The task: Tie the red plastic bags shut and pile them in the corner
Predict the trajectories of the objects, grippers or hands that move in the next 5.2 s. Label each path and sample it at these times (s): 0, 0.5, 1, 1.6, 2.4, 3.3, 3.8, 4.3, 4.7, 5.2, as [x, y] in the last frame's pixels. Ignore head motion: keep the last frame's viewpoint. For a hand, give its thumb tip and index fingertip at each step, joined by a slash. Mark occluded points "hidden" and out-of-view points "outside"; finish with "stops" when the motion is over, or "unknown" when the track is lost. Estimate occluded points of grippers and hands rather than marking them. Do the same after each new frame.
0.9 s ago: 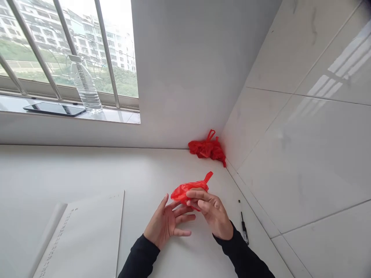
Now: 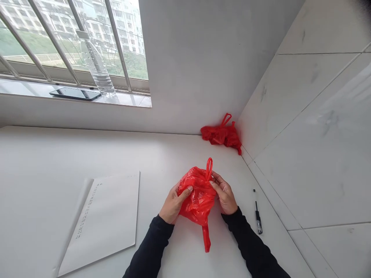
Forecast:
knotted red plastic bag: [197, 196] [197, 203] [195, 211] [197, 210] [202, 201] [198, 196] [192, 191] [195, 187] [193, 185] [197, 188]
left hand: [193, 188]/[194, 183] [192, 190]/[189, 186] [196, 190]/[196, 189] [197, 189]/[196, 196] [200, 201]/[199, 181] [201, 199]/[198, 190] [190, 186]/[188, 181] [197, 195]/[194, 181] [191, 187]/[189, 182] [199, 193]/[196, 185]
right hand: [211, 181]/[208, 171] [211, 188]/[209, 182] [206, 190]/[200, 177] [207, 185]/[203, 188] [213, 181]/[210, 181] [212, 180]/[208, 175] [207, 186]/[205, 176] [209, 183]/[207, 173] [206, 185]/[204, 174] [207, 185]/[207, 180]

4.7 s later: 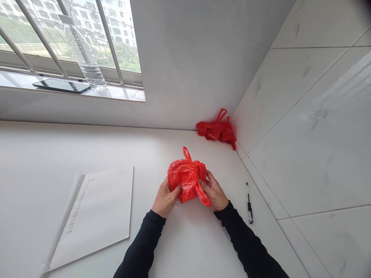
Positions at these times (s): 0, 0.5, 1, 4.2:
left hand: [185, 181]/[183, 177] [193, 187]/[190, 179] [171, 177]/[168, 164] unknown
right hand: [200, 179]/[198, 169] [201, 179]/[201, 174] [199, 178]/[198, 177] unknown

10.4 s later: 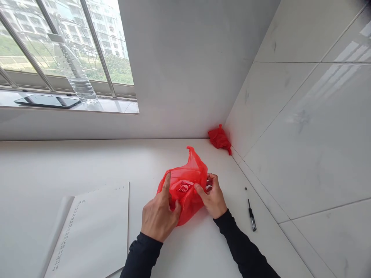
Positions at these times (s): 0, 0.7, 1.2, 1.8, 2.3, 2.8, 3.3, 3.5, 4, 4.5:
red plastic bag with packets: [184, 192] [177, 194] [175, 199] [175, 199] [169, 202] [167, 202] [166, 204] [168, 205] [178, 193] [188, 177]
left hand: [173, 200]/[169, 176] [178, 205]/[190, 192] [175, 197]/[174, 188] [169, 198]/[175, 198] [148, 197]/[154, 198] unknown
right hand: [199, 183]/[205, 180] [199, 189]/[201, 185] [198, 184]/[199, 188] [201, 184]/[199, 186] [187, 210]/[187, 181] [176, 218]/[168, 205] [169, 218]/[162, 207] [178, 207]/[185, 179] [200, 157]/[199, 160] [187, 164]/[190, 160]

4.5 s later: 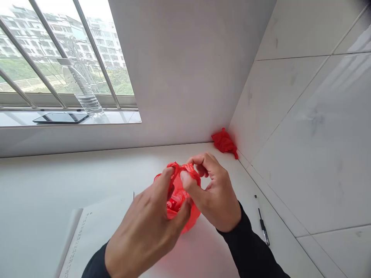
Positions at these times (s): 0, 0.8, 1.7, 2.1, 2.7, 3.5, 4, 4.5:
red plastic bag with packets: [181, 201] [174, 220] [167, 220] [176, 220] [177, 186] [162, 196] [163, 193] [168, 194]
left hand: [184, 192]/[180, 183] [180, 188]/[168, 211] [173, 206]/[186, 195] [153, 191]/[175, 175] [157, 169]/[166, 159] [116, 164]/[106, 174] [132, 160]/[136, 170] [167, 169]/[164, 176]
right hand: [184, 180]/[187, 176] [177, 181]/[168, 173] [183, 168]/[171, 169] [173, 177]/[167, 182] [194, 155]/[194, 162] [189, 157]/[194, 165] [179, 167]/[181, 168] [177, 170]/[177, 172]

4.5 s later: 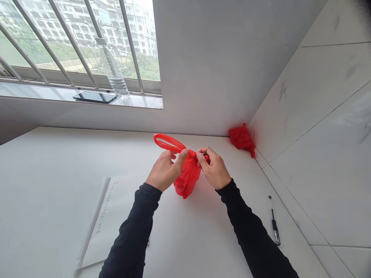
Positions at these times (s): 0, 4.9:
right hand: [197, 154]/[196, 157] [166, 196]/[161, 193]

